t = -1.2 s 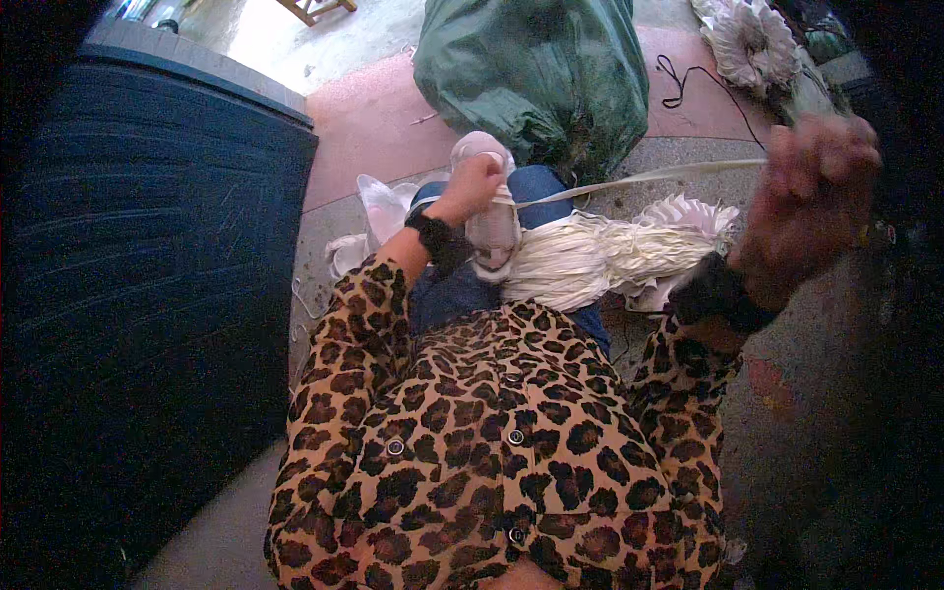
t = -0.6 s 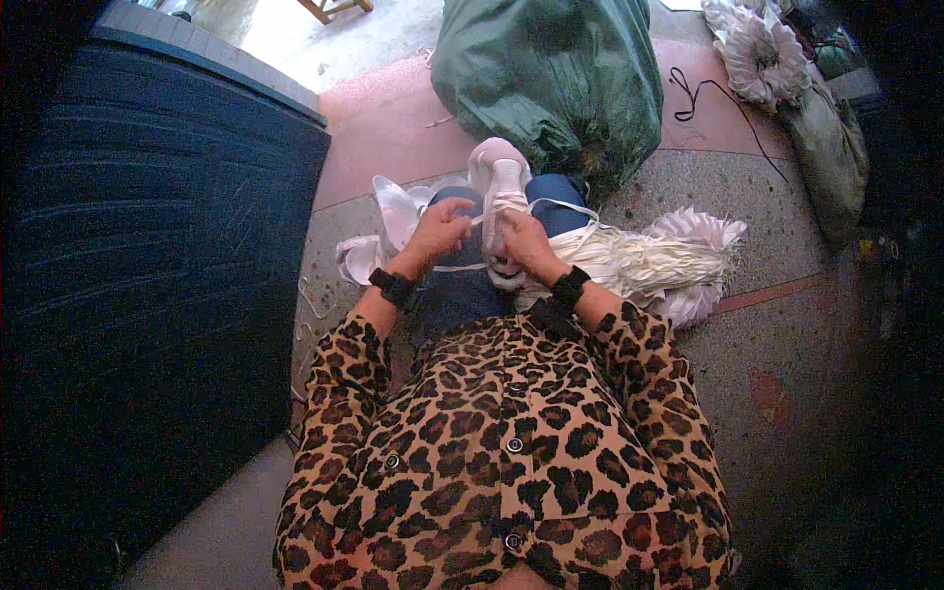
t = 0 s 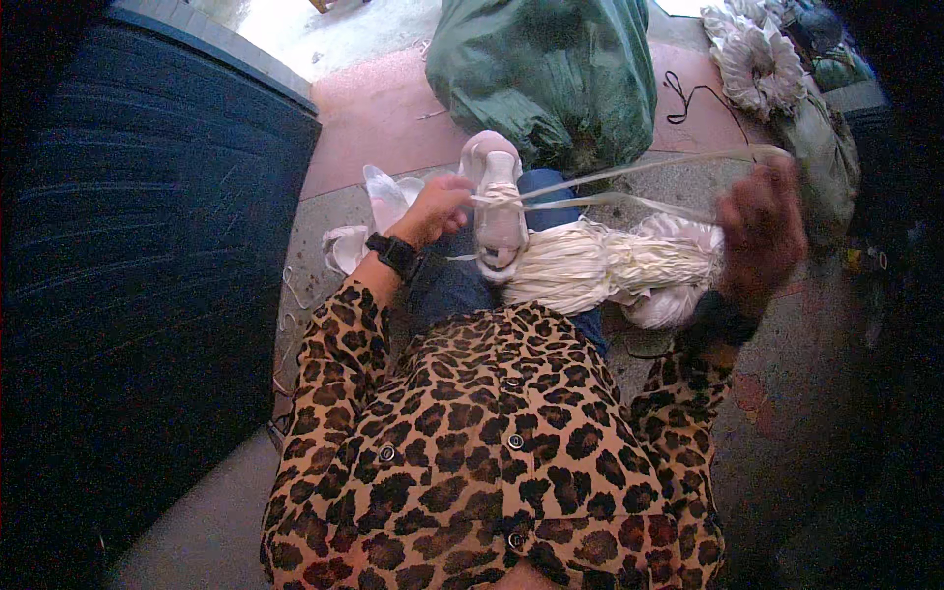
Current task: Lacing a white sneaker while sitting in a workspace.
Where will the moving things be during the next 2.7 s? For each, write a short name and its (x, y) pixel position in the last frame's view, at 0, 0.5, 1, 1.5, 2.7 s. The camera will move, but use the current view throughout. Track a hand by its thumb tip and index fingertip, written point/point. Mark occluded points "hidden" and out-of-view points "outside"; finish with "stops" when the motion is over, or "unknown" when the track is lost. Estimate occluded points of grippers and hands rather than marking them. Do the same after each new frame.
white sneaker: (496, 209) (494, 212) (494, 209) (497, 208) (498, 189)
flat white shoelace: (546, 190) (575, 202) (489, 198) (467, 196) (455, 193)
left hand: (471, 196)/(473, 188) (489, 214)/(491, 209) (412, 116)/(419, 136) (426, 181)/(432, 187) (494, 219)/(487, 215)
right hand: (785, 186)/(778, 178) (824, 236)/(821, 242) (682, 192)/(682, 175) (523, 219)/(531, 217) (516, 218)/(522, 197)

